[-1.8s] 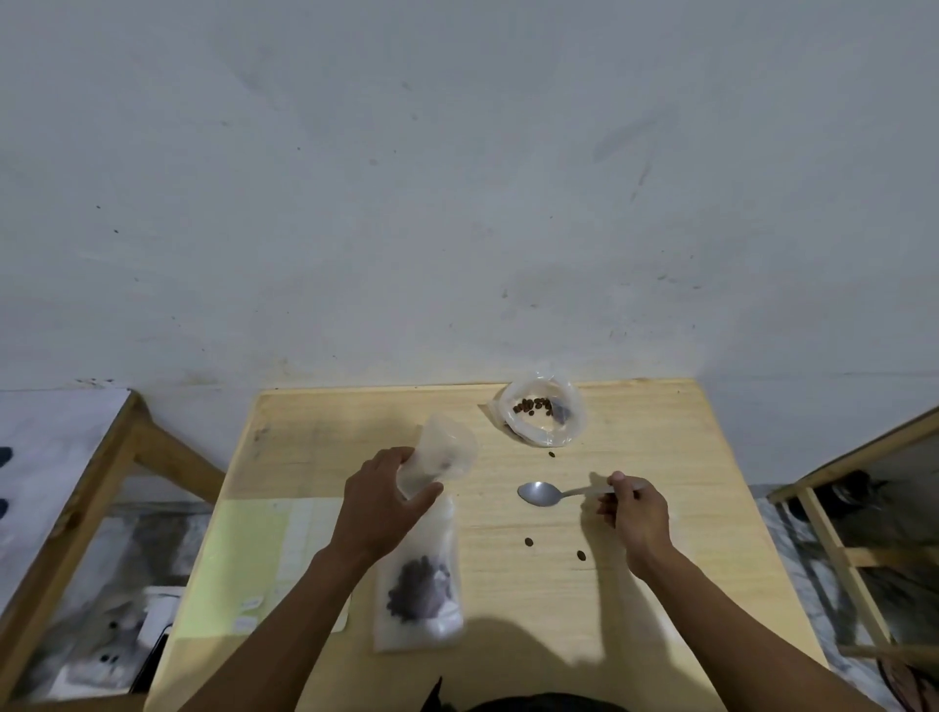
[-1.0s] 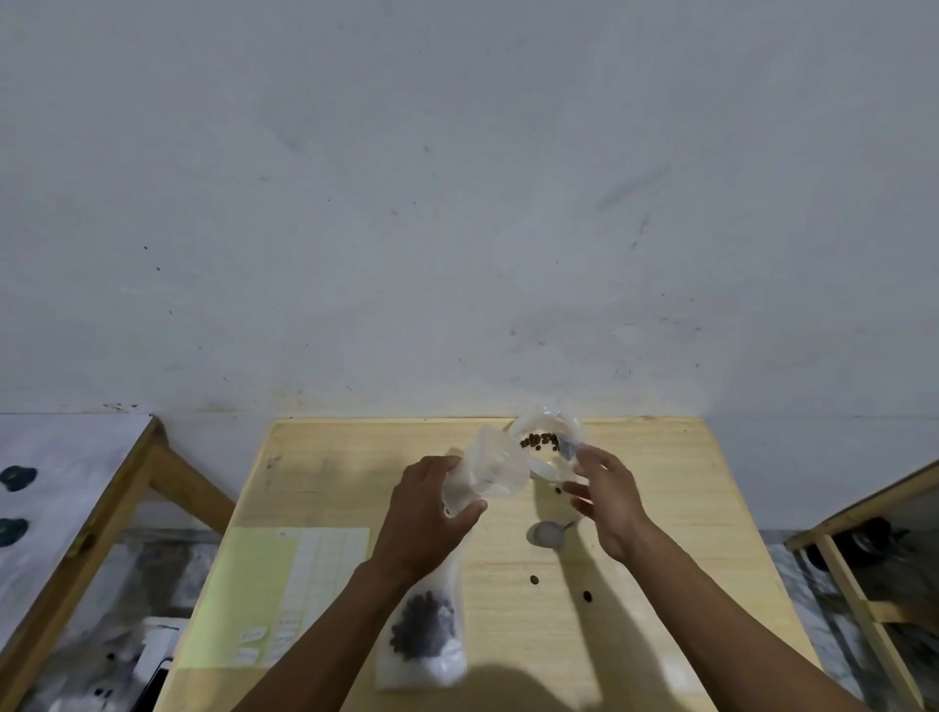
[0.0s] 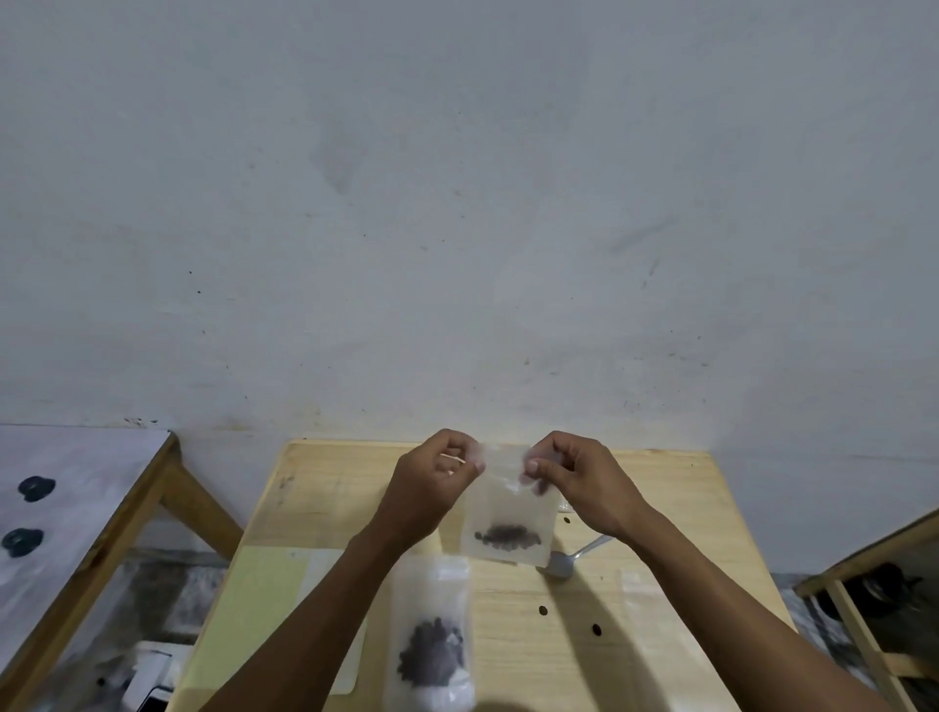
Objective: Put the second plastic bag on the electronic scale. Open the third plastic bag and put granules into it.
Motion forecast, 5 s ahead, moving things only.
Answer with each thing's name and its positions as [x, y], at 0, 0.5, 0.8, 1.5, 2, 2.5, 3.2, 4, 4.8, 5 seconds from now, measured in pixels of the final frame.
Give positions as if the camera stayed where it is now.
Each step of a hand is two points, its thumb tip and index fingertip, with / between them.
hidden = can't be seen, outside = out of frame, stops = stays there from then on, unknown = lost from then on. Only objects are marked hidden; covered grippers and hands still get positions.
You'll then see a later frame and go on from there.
clear zip bag with coffee beans: [511, 505] [496, 522] [467, 538] [415, 578] [424, 602] [428, 622] [440, 627] stops
clear zip bag: [660, 646] [660, 646] [660, 646] [660, 646] [660, 646] [660, 646] [660, 646] [676, 641] [610, 490] [587, 476]
left hand: [479, 462]/[475, 459] [468, 477]/[466, 484] [445, 484]/[448, 488] [389, 521]/[388, 533] [386, 607]/[390, 590] [417, 654]/[396, 592] [476, 592]/[468, 549] [673, 649]/[656, 616] [612, 476]/[614, 485] [584, 461]/[588, 465]
right hand: [531, 465]/[533, 471] [495, 482]/[494, 483] [466, 489]/[470, 491] [452, 533]/[462, 546] [452, 586]/[477, 547] [429, 670]/[463, 617] [537, 618]/[550, 575] [685, 643]/[693, 631] [621, 494]/[615, 504] [583, 479]/[586, 485]

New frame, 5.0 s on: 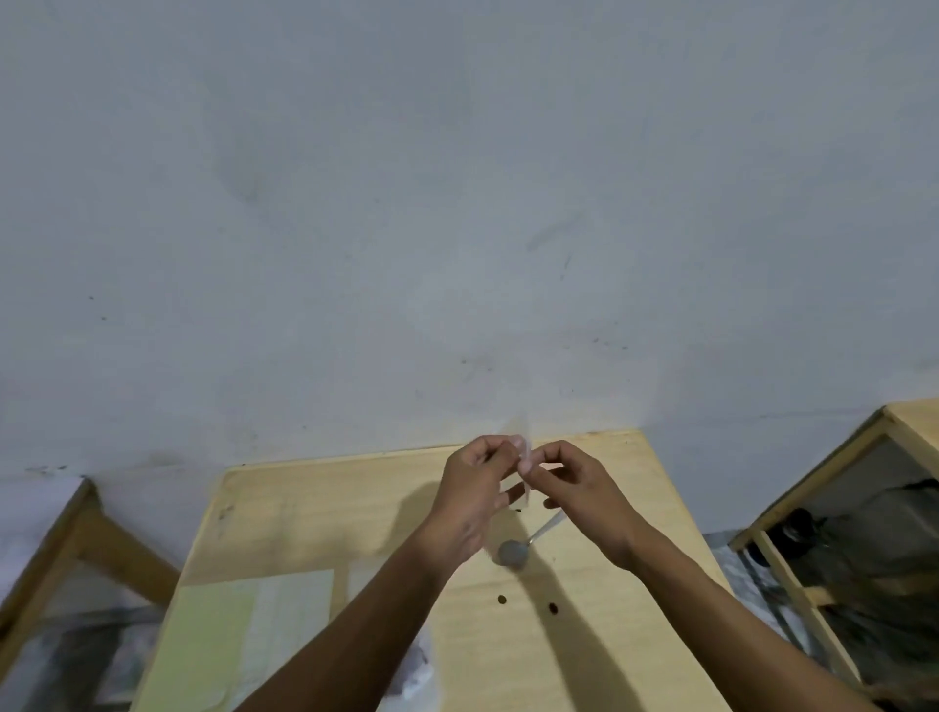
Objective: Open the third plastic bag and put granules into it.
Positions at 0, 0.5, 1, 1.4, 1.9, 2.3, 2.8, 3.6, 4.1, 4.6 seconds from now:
clear zip bag: [521, 458] [501, 447] [499, 440] [518, 462] [533, 473] [534, 482] [497, 496] [479, 482] [494, 508] [490, 512]
metal spoon: [530, 539] [530, 539] [530, 539] [530, 539] [530, 539] [530, 539] [537, 532] [557, 474] [521, 488] [519, 493]
left hand: [521, 446]/[525, 450] [507, 432]/[503, 428] [505, 441]/[514, 444] [510, 470]/[492, 410] [542, 480]/[520, 437] [534, 507]/[511, 460] [508, 511]/[477, 484] [482, 501]/[466, 473] [481, 529]/[481, 495] [475, 535]/[473, 495]
right hand: [521, 463]/[525, 469] [507, 442]/[512, 455] [529, 443]/[530, 459] [552, 445]/[560, 458] [569, 435]/[573, 445] [559, 458]/[572, 458] [569, 494]/[569, 498] [591, 492]/[585, 488] [566, 496]/[546, 491] [558, 511]/[542, 495]

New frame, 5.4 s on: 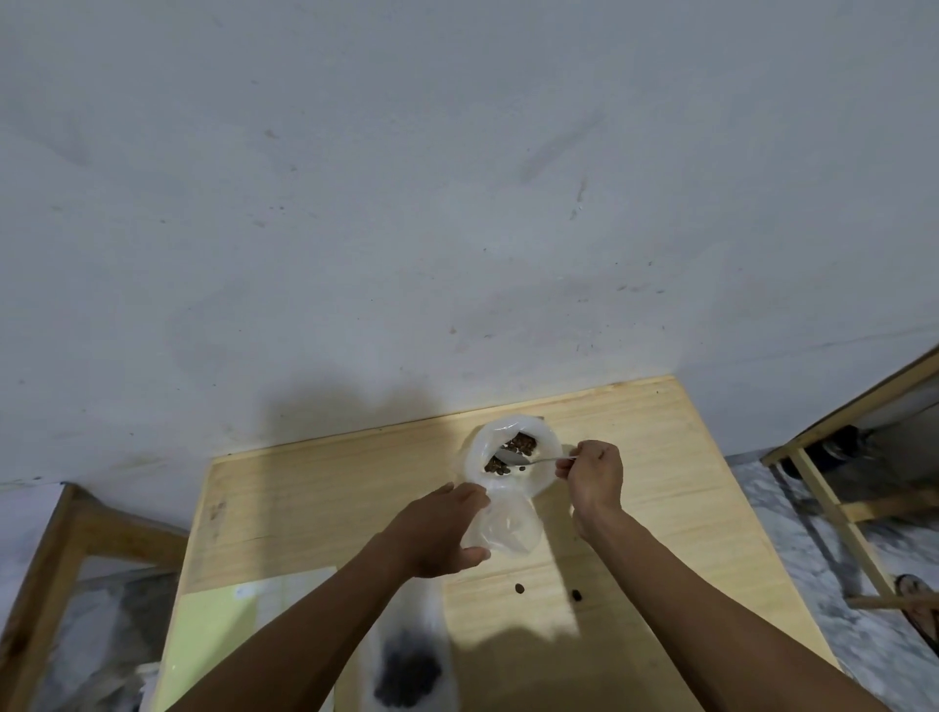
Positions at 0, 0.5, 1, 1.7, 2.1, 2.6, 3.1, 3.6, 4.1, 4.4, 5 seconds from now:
clear zip bag: [502, 524] [503, 532] [492, 534] [479, 530] [483, 518] [486, 498] [483, 486] [484, 488] [483, 486] [475, 486] [481, 519]
metal spoon: [531, 460] [518, 480] [516, 488] [519, 491] [537, 456] [537, 444] [532, 456] [561, 448] [526, 457] [548, 439] [499, 454]
left hand: [486, 550]/[486, 497] [486, 555]/[488, 501] [477, 555]/[475, 507] [471, 561]/[465, 493] [480, 548]/[470, 491] [491, 528]/[481, 471] [485, 515]/[466, 457] [480, 511]/[465, 467] [484, 508]/[463, 462] [476, 518]/[465, 484] [478, 547]/[469, 486]
right hand: [591, 451]/[575, 450] [566, 470]/[559, 464] [564, 488]/[546, 486] [571, 477]/[544, 484] [584, 465]/[566, 456] [584, 459]/[567, 446] [593, 459]/[573, 449] [638, 425]/[610, 420] [570, 425]/[545, 425] [609, 416]/[582, 408] [540, 455]/[532, 449]

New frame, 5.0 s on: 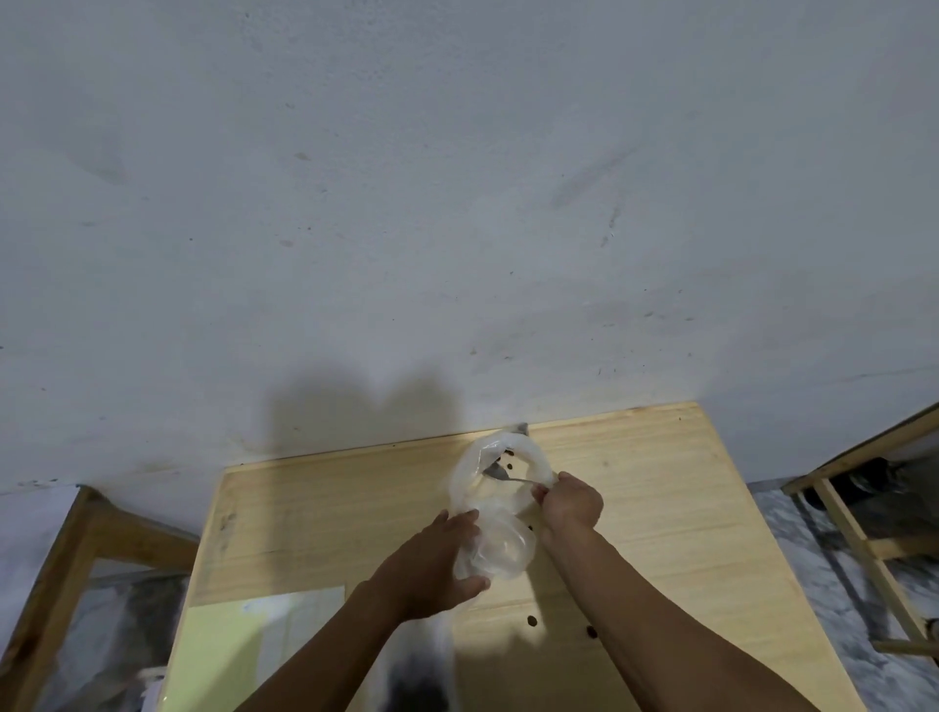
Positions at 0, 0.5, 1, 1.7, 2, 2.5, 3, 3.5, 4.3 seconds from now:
clear zip bag: [494, 546] [495, 546] [497, 530] [499, 516] [498, 516] [508, 537] [518, 557] [514, 553] [509, 518]
metal spoon: [514, 477] [541, 459] [535, 472] [567, 492] [566, 476] [537, 479] [564, 474] [556, 467] [569, 493]
left hand: [490, 576]/[483, 511] [494, 577]/[485, 512] [495, 566]/[478, 497] [501, 545]/[484, 503] [501, 548]/[481, 506] [510, 571]/[493, 535] [513, 586]/[493, 595] [516, 587]/[495, 583] [513, 544]/[495, 526]
right hand: [556, 481]/[548, 474] [580, 481]/[574, 461] [592, 482]/[577, 468] [630, 461]/[602, 453] [617, 446]/[587, 439] [593, 488]/[581, 476] [565, 477]/[575, 465] [590, 484]/[579, 468] [615, 474]/[590, 466]

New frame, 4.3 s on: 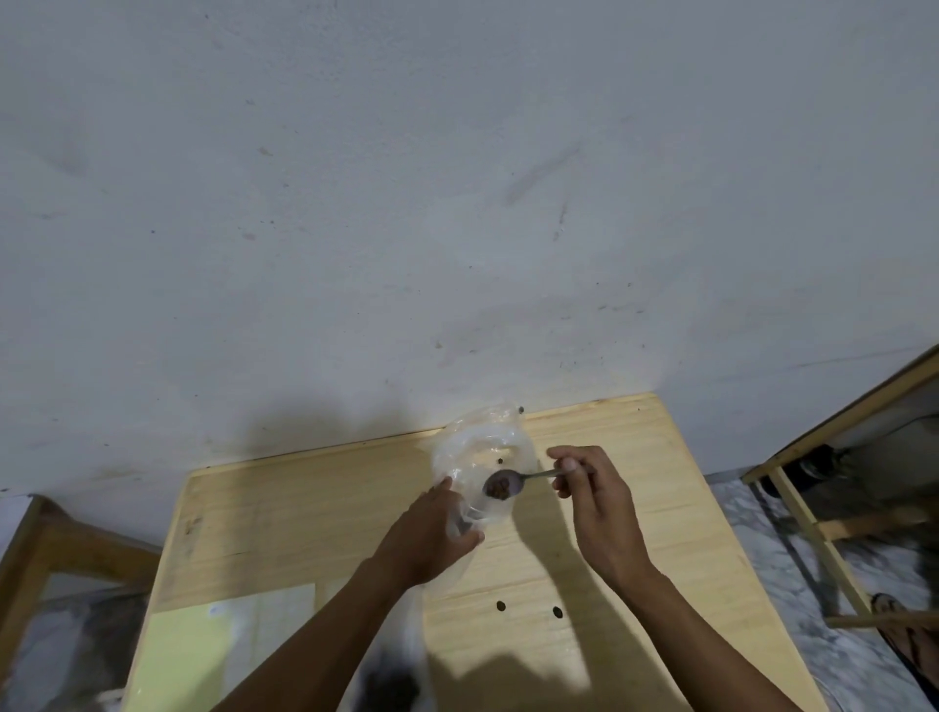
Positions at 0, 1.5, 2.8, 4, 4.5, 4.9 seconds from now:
clear zip bag: [477, 506] [476, 527] [467, 520] [505, 521] [442, 596] [408, 631]
metal spoon: [531, 476] [518, 455] [574, 456] [619, 525] stops
left hand: [481, 531]/[464, 516] [474, 552]/[457, 550] [477, 536]/[454, 516] [530, 537]/[492, 493] [428, 563]/[420, 543] [373, 582]/[370, 581]
right hand: [573, 456]/[550, 450] [555, 463]/[543, 452] [650, 428]/[625, 424] [514, 520]/[520, 466] [466, 522]/[460, 495] [443, 550]/[434, 521]

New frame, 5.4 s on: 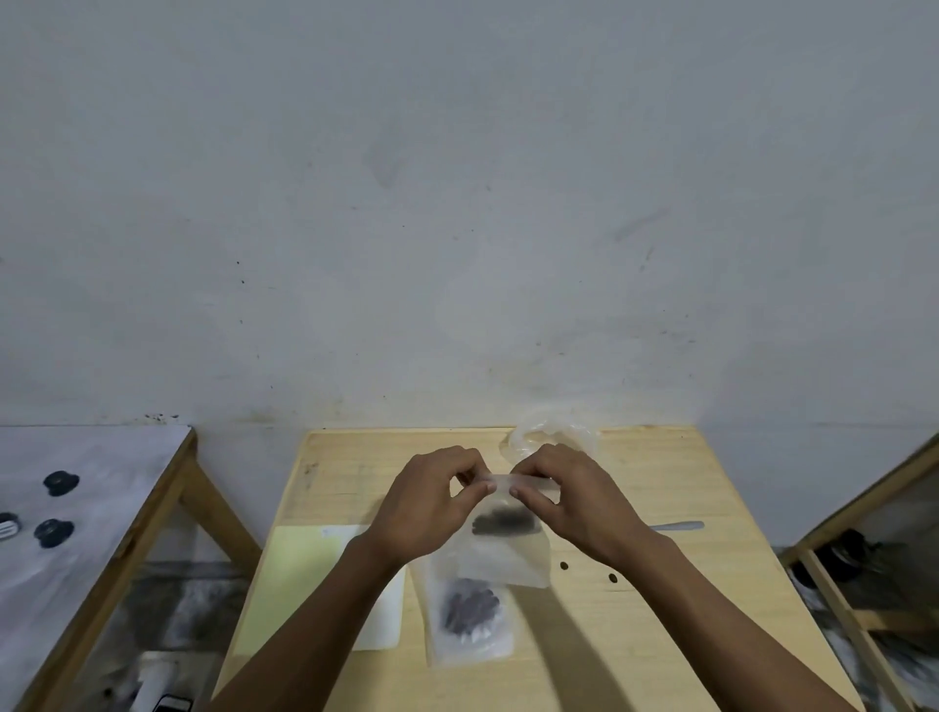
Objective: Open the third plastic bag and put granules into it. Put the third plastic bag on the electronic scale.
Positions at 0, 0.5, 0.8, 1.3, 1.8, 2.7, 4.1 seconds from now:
clear zip bag: [502, 529] [468, 537] [459, 554] [452, 552] [451, 543] [453, 556] [217, 605]
left hand: [493, 482]/[484, 489] [444, 484]/[436, 496] [427, 485]/[415, 496] [409, 489]/[399, 506] [407, 477]/[403, 494] [405, 518]/[414, 531] [184, 558]/[198, 570]
right hand: [515, 487]/[513, 483] [495, 483]/[497, 490] [493, 486]/[499, 495] [482, 497]/[473, 513] [479, 504]/[481, 520] [458, 486]/[467, 496] [318, 581]/[311, 584]

